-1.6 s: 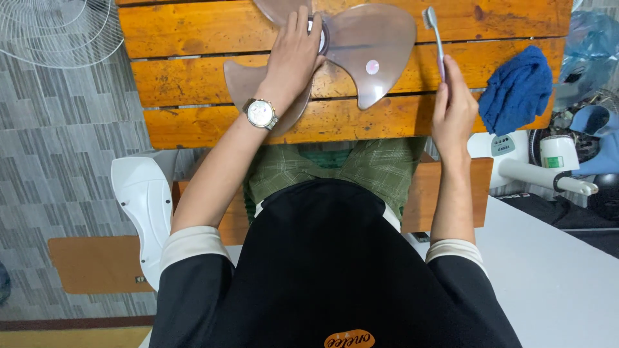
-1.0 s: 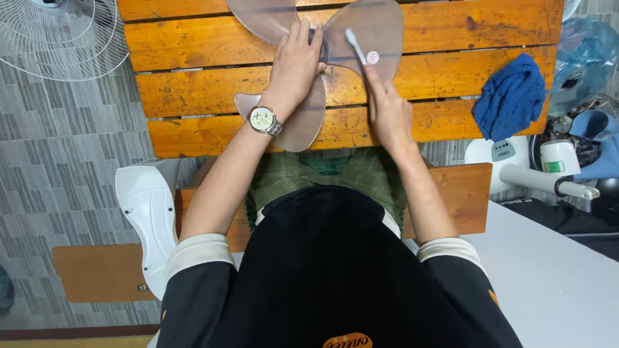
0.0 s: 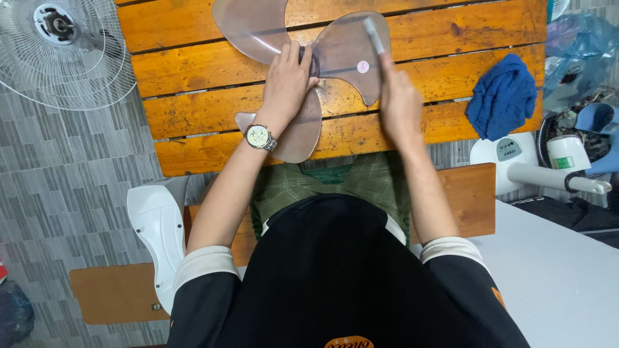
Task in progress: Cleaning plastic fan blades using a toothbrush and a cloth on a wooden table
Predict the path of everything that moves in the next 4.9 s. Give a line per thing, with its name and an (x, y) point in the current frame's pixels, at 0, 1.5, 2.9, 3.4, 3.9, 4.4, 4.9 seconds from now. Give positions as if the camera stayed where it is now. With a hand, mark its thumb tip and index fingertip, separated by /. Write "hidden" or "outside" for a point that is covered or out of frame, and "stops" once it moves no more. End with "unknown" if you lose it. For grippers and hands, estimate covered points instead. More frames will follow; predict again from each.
pink and white toothbrush: (381, 52) (364, 105) (327, 78) (338, 93) (336, 109) (338, 106) (345, 101)
left hand: (317, 82)/(306, 47) (293, 96)/(282, 54) (303, 91)/(298, 49) stops
right hand: (389, 74)/(385, 50) (376, 125)/(369, 106) (339, 100)/(333, 79) (349, 114)/(344, 94) (348, 129)/(342, 110) (352, 127)/(345, 107) (359, 122)/(348, 102)

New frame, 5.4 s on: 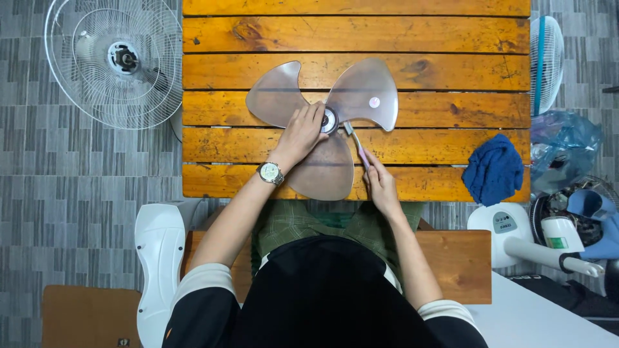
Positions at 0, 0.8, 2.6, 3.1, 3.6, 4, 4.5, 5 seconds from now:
pink and white toothbrush: (360, 149) (355, 170) hidden (382, 120) (348, 133) (349, 130) (355, 156) (361, 152)
right hand: (373, 169)/(364, 151) (364, 176)/(355, 162) unknown

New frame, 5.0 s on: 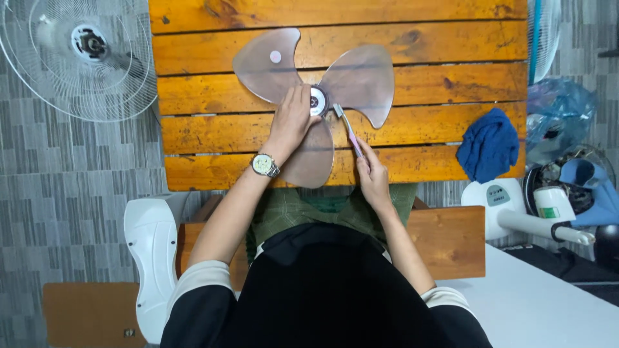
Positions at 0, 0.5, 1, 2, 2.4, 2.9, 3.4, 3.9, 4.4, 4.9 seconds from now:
pink and white toothbrush: (351, 134) (347, 143) (344, 144) (380, 143) (359, 135) (338, 124) (336, 127) (332, 141) (339, 132) (341, 144)
left hand: (319, 121)/(309, 87) (320, 120)/(310, 87) (320, 121)/(309, 88) (293, 112)/(311, 93) (308, 124)/(316, 88) (318, 123)/(313, 88) (321, 121)/(311, 88) stops
right hand: (359, 162)/(355, 141) (358, 162)/(351, 147) (360, 159)/(352, 145) (392, 164)/(389, 148) (367, 162)/(366, 139) (339, 153)/(341, 129) (335, 157)/(338, 133) (328, 174)/(334, 150) (339, 159)/(342, 137) (346, 169)/(346, 147)

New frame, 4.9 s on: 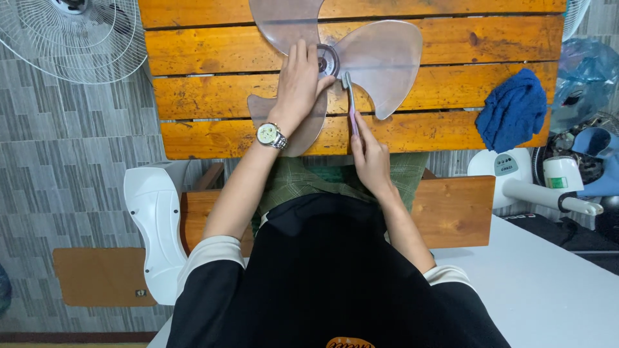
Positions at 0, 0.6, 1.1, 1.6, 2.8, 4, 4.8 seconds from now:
pink and white toothbrush: (352, 108) (348, 99) (349, 113) (372, 111) (345, 88) (435, 80) (408, 98)
left hand: (333, 78)/(314, 46) (321, 85)/(313, 48) (322, 85)/(311, 51) (315, 85)/(313, 46) (332, 67)/(340, 59) (326, 68)/(345, 53) (334, 83)/(319, 46)
right hand: (356, 137)/(358, 112) (349, 129)/(353, 105) (357, 142)/(357, 119) (383, 137)/(376, 115) (378, 95)/(350, 87) (465, 95)/(452, 77) (436, 109)/(423, 97)

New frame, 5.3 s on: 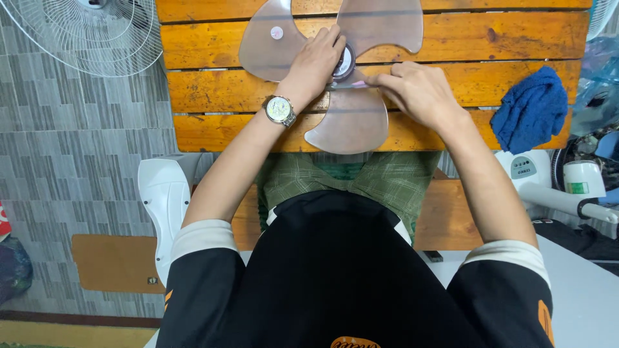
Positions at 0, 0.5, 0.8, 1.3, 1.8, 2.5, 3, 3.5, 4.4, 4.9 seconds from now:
pink and white toothbrush: (364, 83) (446, 57) (399, 87) (371, 85) (385, 86) (495, 60) (479, 26) stops
blue cloth: (530, 110) (530, 110) (530, 110) (530, 110) (530, 110) (530, 110) (534, 112) (529, 112) (355, 101) (351, 97)
left hand: (321, 73)/(339, 47) (335, 58)/(352, 45) (326, 61)/(338, 47) (330, 82)/(344, 47) (328, 80)/(345, 52) (344, 87)/(341, 82) (305, 126)/(306, 116) (301, 134)/(303, 118) (337, 76)/(348, 37) (336, 70)/(352, 41)
right hand: (381, 86)/(373, 80) (469, 70)/(463, 61) (421, 96)/(411, 86) (389, 86)/(380, 81) (411, 89)/(400, 82) (500, 85)/(512, 75) (533, 90)/(584, 75) (544, 113)/(567, 92) (352, 117)/(367, 77) (335, 119)/(346, 79)

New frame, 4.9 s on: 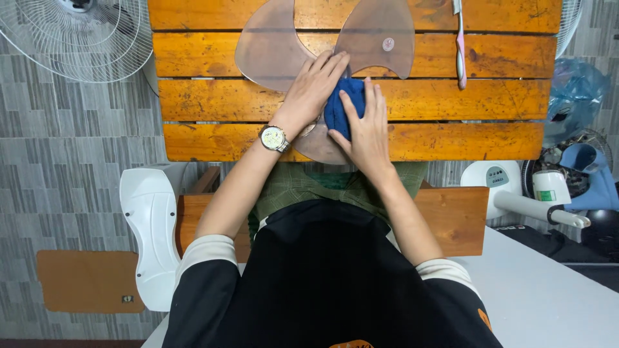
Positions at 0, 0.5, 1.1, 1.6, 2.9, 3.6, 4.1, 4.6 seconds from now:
blue cloth: (345, 108) (348, 111) (336, 135) (357, 118) (366, 108) (368, 98) (363, 117) (356, 137)
left hand: (331, 82)/(348, 56) (323, 81)/(347, 52) (314, 80)/(347, 51) (324, 90)/(346, 53) (330, 97)/(345, 55) stops
right hand: (330, 129)/(342, 91) (334, 127)/(338, 102) (319, 150)/(316, 132) (338, 130)/(343, 109) (339, 118)/(350, 92) (343, 98)/(353, 69) (338, 128)/(342, 102) (334, 149)/(335, 126)

